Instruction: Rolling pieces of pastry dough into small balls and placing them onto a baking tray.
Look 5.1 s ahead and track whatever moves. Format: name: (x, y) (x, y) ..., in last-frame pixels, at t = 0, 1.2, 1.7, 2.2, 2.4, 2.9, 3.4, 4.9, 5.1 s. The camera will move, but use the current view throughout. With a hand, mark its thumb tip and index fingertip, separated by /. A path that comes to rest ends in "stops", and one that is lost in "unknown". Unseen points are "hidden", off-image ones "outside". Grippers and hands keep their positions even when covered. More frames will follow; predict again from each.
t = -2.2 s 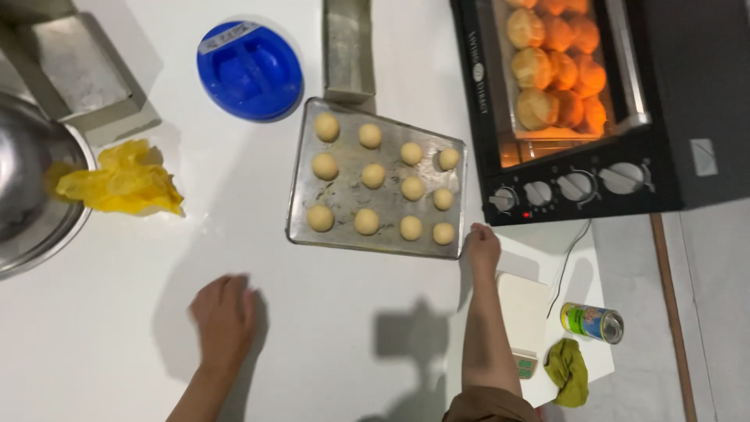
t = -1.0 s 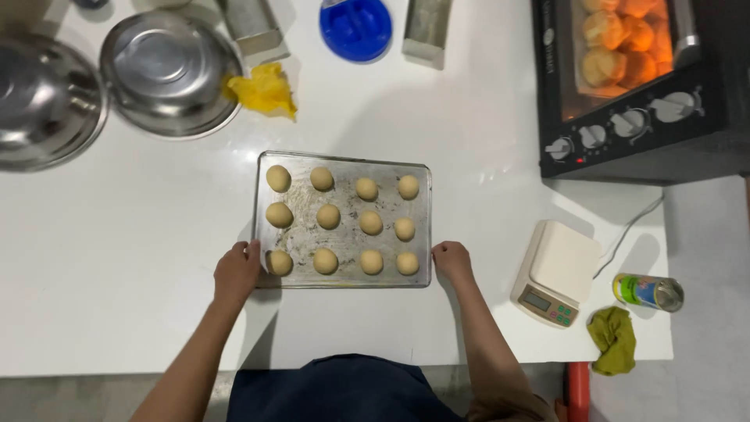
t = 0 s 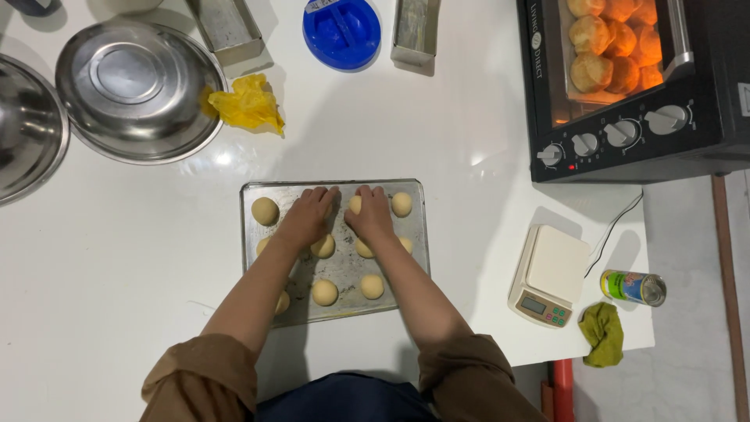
pale dough ball: hidden (324, 218) (370, 270) outside outside outside outside outside outside
pale dough ball: (355, 204) (366, 218) stops
left hand: (322, 218)/(333, 188) (319, 231)/(326, 209) (351, 250)/(377, 246) outside/(419, 408) outside outside outside outside outside
right hand: (347, 213)/(360, 190) (346, 244)/(343, 229) (420, 274)/(413, 254) outside outside outside outside outside outside

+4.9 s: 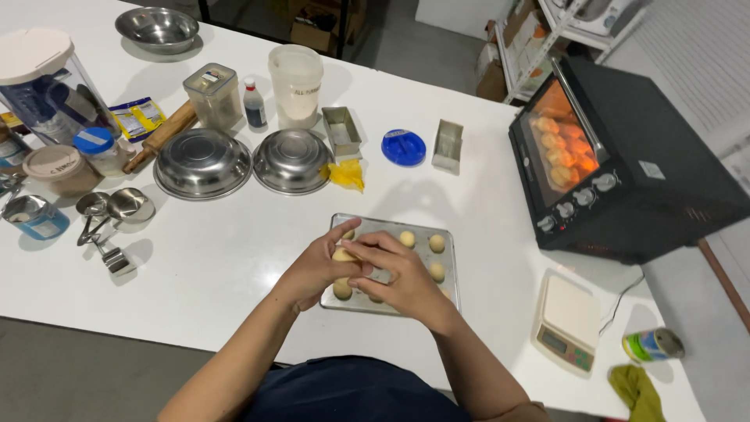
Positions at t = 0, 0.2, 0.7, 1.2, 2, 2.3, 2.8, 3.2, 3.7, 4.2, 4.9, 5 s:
pale dough ball: (345, 257) (358, 264) (383, 245) (407, 253) (362, 212) (350, 212) (356, 216) (361, 219) (379, 198) (342, 212) (333, 232) (333, 240)
left hand: (362, 269)/(357, 220) (371, 266)/(363, 224) (390, 241)/(396, 229) (410, 249)/(421, 231) (346, 171)/(388, 173) (352, 171)/(397, 178) (360, 158)/(405, 168) (348, 144)/(405, 158) (356, 164)/(409, 178) (330, 149)/(398, 161) (310, 180)/(357, 186) (309, 190)/(349, 194)
right hand: (353, 288)/(343, 249) (372, 274)/(362, 252) (402, 257)/(397, 229) (421, 259)/(420, 247) (354, 219)/(369, 194) (322, 211)/(339, 200) (341, 219)/(353, 209) (339, 211)/(350, 195) (340, 196)/(357, 185) (334, 235)/(354, 159) (322, 242)/(328, 215) (325, 247)/(327, 226)

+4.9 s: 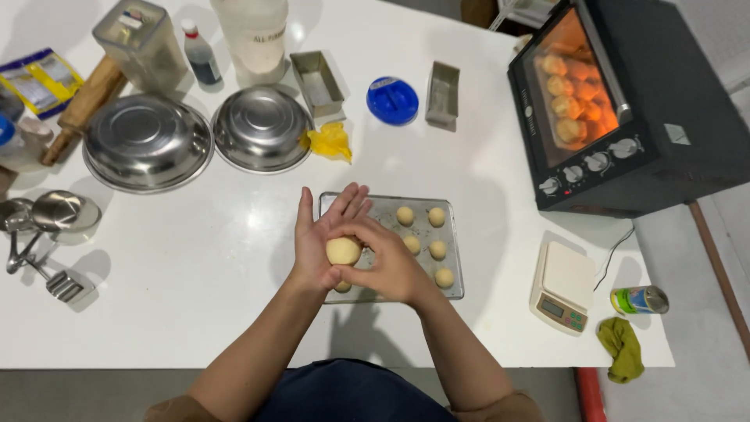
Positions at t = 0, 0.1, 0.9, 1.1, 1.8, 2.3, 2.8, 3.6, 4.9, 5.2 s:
pale dough ball: (342, 251) (340, 253) (364, 202) (364, 204) stops
pale dough ball: (336, 203) (336, 203) (336, 203) (336, 203) (340, 196) (299, 195) (283, 225) (289, 235) (339, 204) (339, 204)
pale dough ball: (335, 229) (335, 229) (335, 229) (335, 229) (335, 229) (335, 229) (335, 229) (335, 229) (309, 229) (319, 233)
left hand: (304, 189)/(363, 185) (302, 195)/(349, 189) (221, 222)/(254, 218) (220, 220)/(252, 217) (251, 194)/(281, 193) (276, 173)/(310, 164) (274, 159)/(323, 158) (250, 196)/(287, 194) (283, 197)/(314, 193) (302, 174)/(337, 177)
right hand: (335, 275)/(335, 234) (336, 274)/(333, 242) (360, 210)/(362, 196) (349, 208)/(356, 182) (345, 183)/(332, 185) (282, 189)/(292, 178) (259, 228)/(271, 205) (283, 246)/(281, 208) (291, 220)/(310, 206) (307, 223)/(313, 205)

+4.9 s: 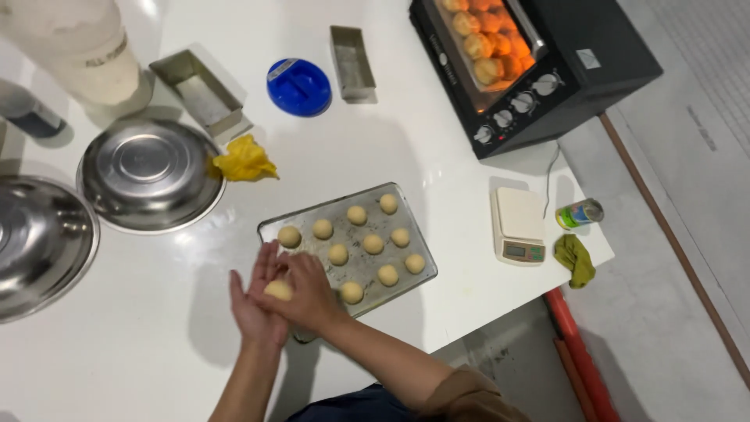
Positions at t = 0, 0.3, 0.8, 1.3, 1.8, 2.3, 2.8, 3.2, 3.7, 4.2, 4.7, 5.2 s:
pale dough ball: (278, 291) (294, 299) (338, 257) (310, 294) (317, 289) (308, 289) (313, 271) stops
pale dough ball: (321, 305) (321, 305) (321, 305) (321, 305) (321, 305) (321, 305) (321, 305) (321, 305) (286, 309) (293, 322) (322, 296) (333, 278)
left hand: (234, 272)/(268, 246) (249, 242)/(291, 224) (314, 246)/(350, 231) (302, 234)/(350, 219) (267, 240)/(327, 216) (255, 253)/(298, 227) (194, 302)/(220, 283) (192, 304)/(219, 290) (251, 280)/(281, 260) (275, 251)/(316, 238) (292, 256)/(336, 239) (319, 262)/(362, 256)
right hand: (257, 301)/(272, 272) (284, 313)/(281, 286) (311, 277)/(325, 257) (282, 327)/(293, 297) (288, 333)/(304, 289) (293, 329)/(291, 279) (306, 283)/(307, 261) (325, 291)/(320, 273) (283, 316)/(291, 292) (283, 325)/(285, 305) (297, 326)/(303, 295) (306, 309)/(325, 274)

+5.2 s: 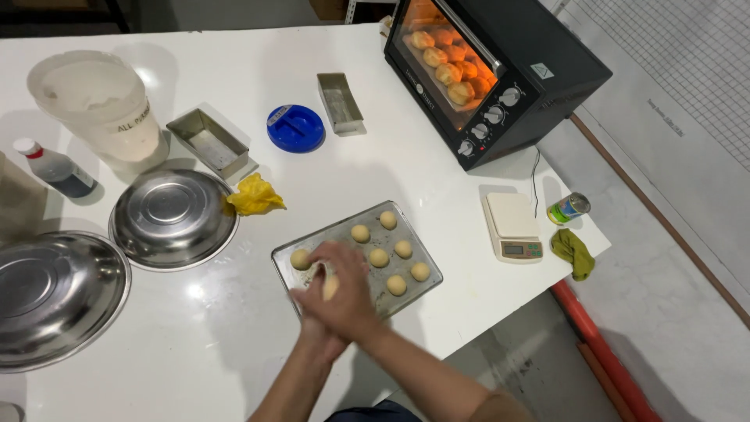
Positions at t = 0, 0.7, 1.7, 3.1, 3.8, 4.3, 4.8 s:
pale dough ball: (329, 287) (342, 276) (329, 324) hidden (333, 325) stops
pale dough ball: (363, 302) (363, 302) (363, 302) (330, 286) (340, 293) (345, 273) (334, 293)
left hand: (312, 267)/(350, 258) (297, 244)/(337, 226) (235, 292)/(271, 279) (312, 274)/(337, 265) (307, 254)/(339, 242) (324, 260)/(354, 250) (329, 249)/(357, 240)
right hand: (301, 300)/(315, 269) (308, 286)/(315, 268) (322, 331)/(322, 309) (310, 286)/(321, 268) (326, 294)/(331, 276) (322, 282)/(333, 259) (315, 299)/(326, 283)

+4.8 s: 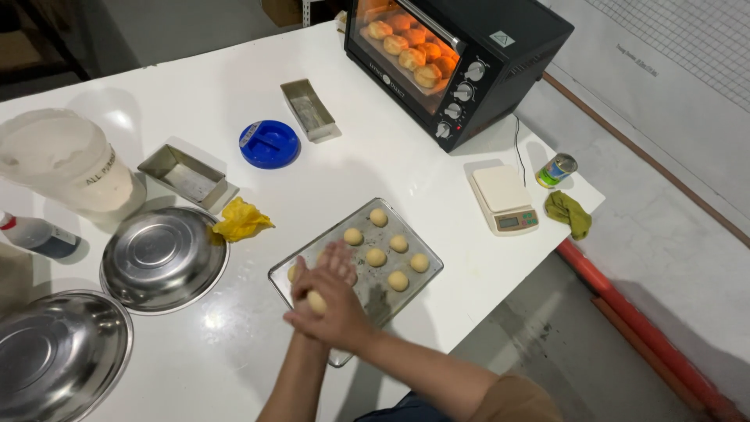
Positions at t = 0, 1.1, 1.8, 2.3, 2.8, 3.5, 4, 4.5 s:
pale dough ball: (316, 302) (357, 256) (348, 287) (348, 287) hidden hidden hidden hidden
pale dough ball: (329, 271) (329, 271) (329, 271) (311, 267) (319, 297) (315, 284) (337, 298) (327, 290)
left hand: (304, 259)/(334, 244) (292, 242)/(322, 227) (231, 338)/(258, 313) (262, 289)/(282, 267) (270, 250)/(294, 226) (283, 242)/(304, 211) (270, 250)/(304, 213) (267, 257)/(309, 215)
right hand: (294, 314)/(302, 295) (356, 279)/(340, 250) (336, 292)/(327, 263) (313, 281)/(308, 258) (320, 307)/(308, 287) (302, 299)/(292, 264) (319, 323)/(316, 299) (356, 321)/(320, 251)

